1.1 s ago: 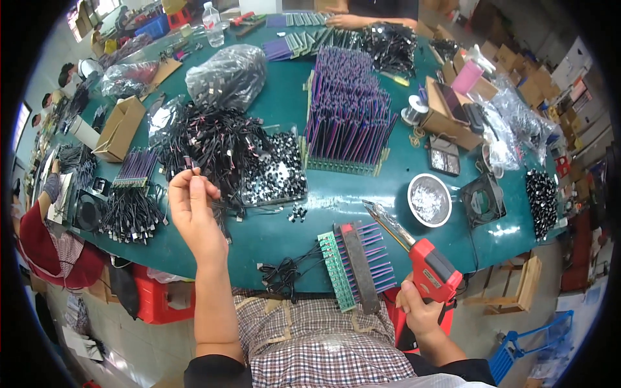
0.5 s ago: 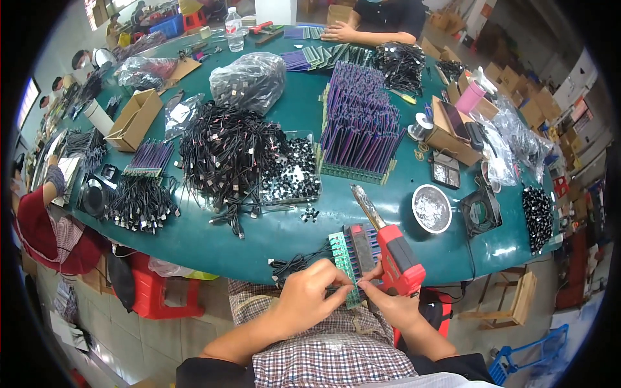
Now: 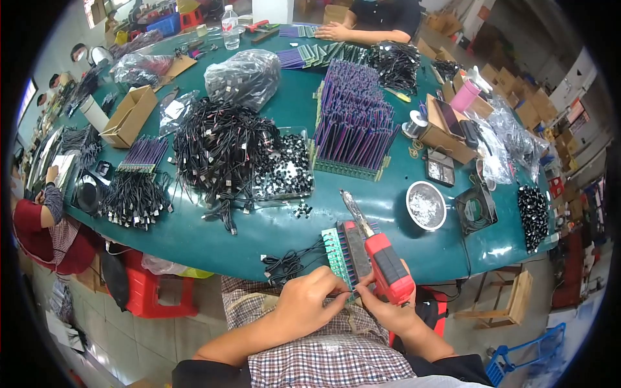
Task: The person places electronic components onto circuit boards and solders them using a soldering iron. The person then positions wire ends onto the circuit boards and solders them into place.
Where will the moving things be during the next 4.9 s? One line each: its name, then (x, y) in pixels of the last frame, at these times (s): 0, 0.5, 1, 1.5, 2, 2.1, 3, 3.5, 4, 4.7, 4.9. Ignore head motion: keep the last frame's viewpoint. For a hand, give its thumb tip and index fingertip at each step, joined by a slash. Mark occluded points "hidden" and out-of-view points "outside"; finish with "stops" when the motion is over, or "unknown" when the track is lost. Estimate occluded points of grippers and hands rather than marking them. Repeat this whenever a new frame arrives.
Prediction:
red soldering gun: (385, 264) (427, 254) (440, 254) (437, 248) (417, 239) (415, 238) (423, 292) (414, 302) (417, 300) stops
black USB cable: (337, 294) (350, 300) (356, 292) (324, 278) (330, 277) (331, 278) (317, 254) (318, 255) (319, 255) (319, 252) (321, 249)
left hand: (345, 295)/(343, 289) (361, 301)/(358, 297) (366, 291)/(363, 287) (346, 272)/(341, 271) (347, 271)/(343, 269) (348, 273)/(343, 270) (329, 253)/(326, 252) (328, 254)/(325, 252) (327, 253)/(324, 252) (329, 255)/(327, 251) (333, 249)/(325, 251)
right hand: (359, 291)/(375, 264) (377, 292)/(399, 258) (380, 281)/(409, 251) (379, 277)/(404, 247) (372, 269)/(392, 237) (370, 269)/(390, 237) (395, 313)/(398, 296) (388, 319)/(389, 316) (388, 318)/(392, 317) (393, 316)/(396, 319) (395, 317)/(397, 321)

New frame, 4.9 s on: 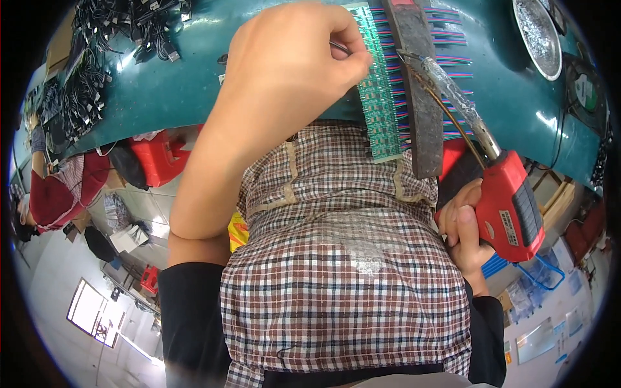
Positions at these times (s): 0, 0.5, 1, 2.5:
red soldering gun: (506, 198) (497, 192) (500, 195) (524, 202)
black USB cable: (339, 46) (347, 47) (348, 49) (289, 86)
left hand: (365, 46)/(347, 50) (360, 48)/(343, 51) (361, 50)/(343, 51) outside
right hand: (460, 208)/(460, 210) (448, 204)/(451, 194) (449, 205)/(456, 202) (480, 204)/(475, 200)

